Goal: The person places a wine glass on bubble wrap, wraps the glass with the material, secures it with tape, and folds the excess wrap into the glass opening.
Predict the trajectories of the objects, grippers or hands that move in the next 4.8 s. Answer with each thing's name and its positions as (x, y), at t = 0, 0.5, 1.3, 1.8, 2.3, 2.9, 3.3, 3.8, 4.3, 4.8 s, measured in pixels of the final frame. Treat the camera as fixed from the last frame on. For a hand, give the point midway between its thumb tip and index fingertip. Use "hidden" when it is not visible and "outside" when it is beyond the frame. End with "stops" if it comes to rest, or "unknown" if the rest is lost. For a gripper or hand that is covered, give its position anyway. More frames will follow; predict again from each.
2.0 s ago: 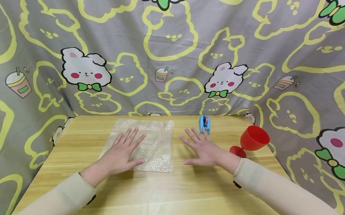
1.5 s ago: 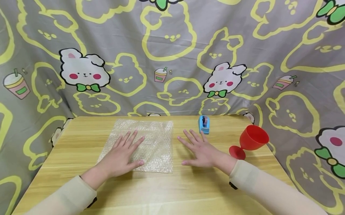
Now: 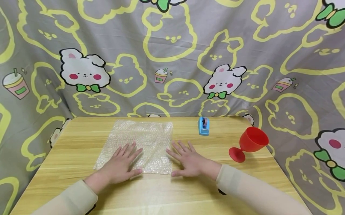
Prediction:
clear bubble wrap sheet: (140, 145) (140, 145) (141, 146) (141, 146) (143, 146) (146, 147) (148, 147) (150, 147) (153, 147) (156, 146)
left hand: (141, 160) (141, 163) (134, 157) (132, 157) (130, 154) (132, 158) (133, 159) (135, 159) (140, 158) (143, 157)
right hand: (169, 163) (167, 168) (165, 165) (165, 164) (162, 158) (166, 158) (168, 157) (170, 157) (169, 155) (173, 155)

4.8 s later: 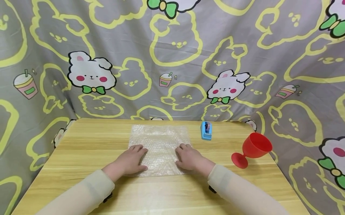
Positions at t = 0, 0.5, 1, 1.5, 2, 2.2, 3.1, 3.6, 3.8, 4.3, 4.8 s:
clear bubble wrap sheet: (160, 149) (162, 149) (163, 148) (164, 148) (165, 148) (165, 148) (166, 148) stops
right hand: (176, 158) (178, 157) (179, 157) (181, 158) (181, 159) (181, 160) (185, 159) (186, 158) (187, 157) (187, 157) (191, 152)

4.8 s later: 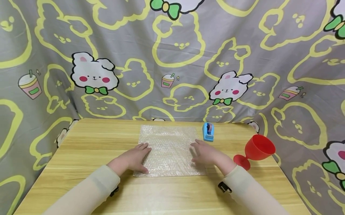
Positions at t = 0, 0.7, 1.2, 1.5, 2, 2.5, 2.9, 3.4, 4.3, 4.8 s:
red plastic wine glass: (256, 150) (256, 150) (256, 150) (256, 150) (252, 151) (247, 149) (245, 145) (243, 144) (242, 142) (241, 142)
right hand: (193, 153) (214, 138) (233, 131) (243, 130) (252, 135) (253, 137) (249, 134) (252, 135) (247, 139) (243, 142)

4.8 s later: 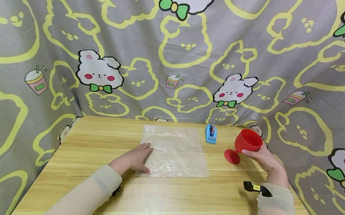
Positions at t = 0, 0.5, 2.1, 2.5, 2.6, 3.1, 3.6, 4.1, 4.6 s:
red plastic wine glass: (245, 145) (244, 145) (240, 143) (237, 142) (236, 142) (234, 141) (230, 138) (224, 136) (215, 134)
right hand: (247, 145) (243, 147) (232, 150) (229, 150) (229, 150) (226, 148) (223, 145) (217, 145) (209, 145)

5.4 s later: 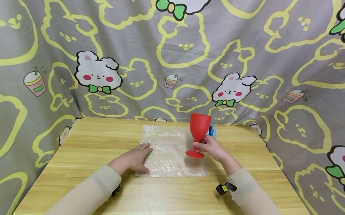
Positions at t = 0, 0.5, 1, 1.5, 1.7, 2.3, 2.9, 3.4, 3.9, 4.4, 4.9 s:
red plastic wine glass: (199, 133) (189, 134) (178, 134) (171, 134) (167, 136) (160, 139) (157, 144) (157, 145) (154, 144) stops
right hand: (195, 145) (186, 146) (176, 147) (168, 148) (165, 149) (157, 153) (154, 156) (154, 156) (151, 156) stops

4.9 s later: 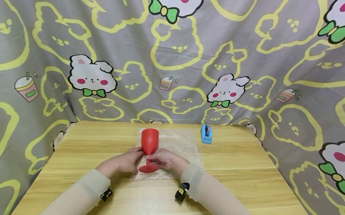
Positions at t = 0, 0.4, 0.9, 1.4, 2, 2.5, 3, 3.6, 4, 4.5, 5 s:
left hand: (141, 163) (142, 158) (136, 146) (137, 144) (143, 141) (143, 139) stops
right hand: (146, 159) (145, 160) (145, 161) (145, 161) (145, 161) (145, 162) (148, 161) (156, 141) (156, 140) stops

